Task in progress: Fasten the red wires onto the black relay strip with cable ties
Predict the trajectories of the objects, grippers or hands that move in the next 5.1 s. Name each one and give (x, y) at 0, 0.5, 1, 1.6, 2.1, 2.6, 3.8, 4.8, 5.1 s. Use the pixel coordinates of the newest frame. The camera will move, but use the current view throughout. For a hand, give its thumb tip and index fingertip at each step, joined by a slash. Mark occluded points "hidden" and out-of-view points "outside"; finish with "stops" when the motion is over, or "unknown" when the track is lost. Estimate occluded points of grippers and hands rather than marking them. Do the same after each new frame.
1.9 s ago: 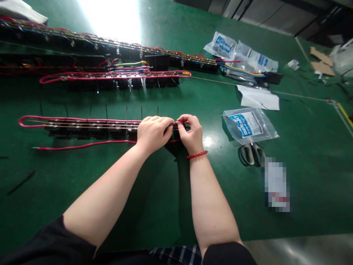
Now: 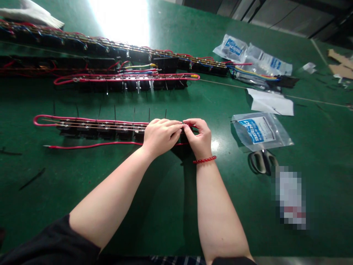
left hand: (181, 128)/(184, 128) (180, 128)/(183, 128) (179, 129)/(181, 124) (173, 127)/(175, 126) (172, 125)/(174, 125) (173, 124)/(175, 124) (174, 123)/(175, 124) stops

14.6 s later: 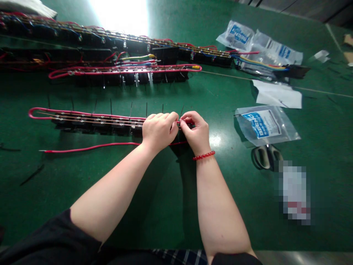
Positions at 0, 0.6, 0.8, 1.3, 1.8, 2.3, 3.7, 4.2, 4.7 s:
short black relay strip with red wires: (124, 125) (124, 125) (124, 125) (124, 125) (123, 125) (123, 124) (122, 125) (121, 127) (108, 132)
left hand: (174, 121)/(175, 121) (174, 121)/(175, 121) (174, 121)/(175, 121) (174, 121)/(175, 122) (174, 121)/(175, 122) (174, 121)/(175, 122) (182, 125)/(177, 120) (177, 129)/(177, 123) (176, 128)/(180, 123)
right hand: (182, 122)/(180, 120) (183, 124)/(179, 124) (184, 123)/(179, 124) (182, 121)/(177, 123) (183, 123)/(180, 124) (183, 122)/(180, 124) (186, 123)/(180, 122) (195, 116)/(190, 113) (247, 140)/(250, 134)

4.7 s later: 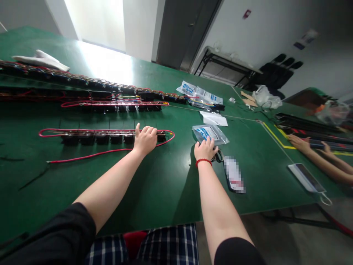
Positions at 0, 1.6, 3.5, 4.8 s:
clear cable tie bag with blue label: (210, 135) (156, 167) (157, 168) (145, 175)
left hand: (156, 135)/(158, 133) (111, 191)/(116, 178) outside (138, 186)/(144, 171)
right hand: (200, 143)/(202, 140) (128, 183)/(136, 167) (139, 180)/(141, 176) (152, 179)/(154, 165)

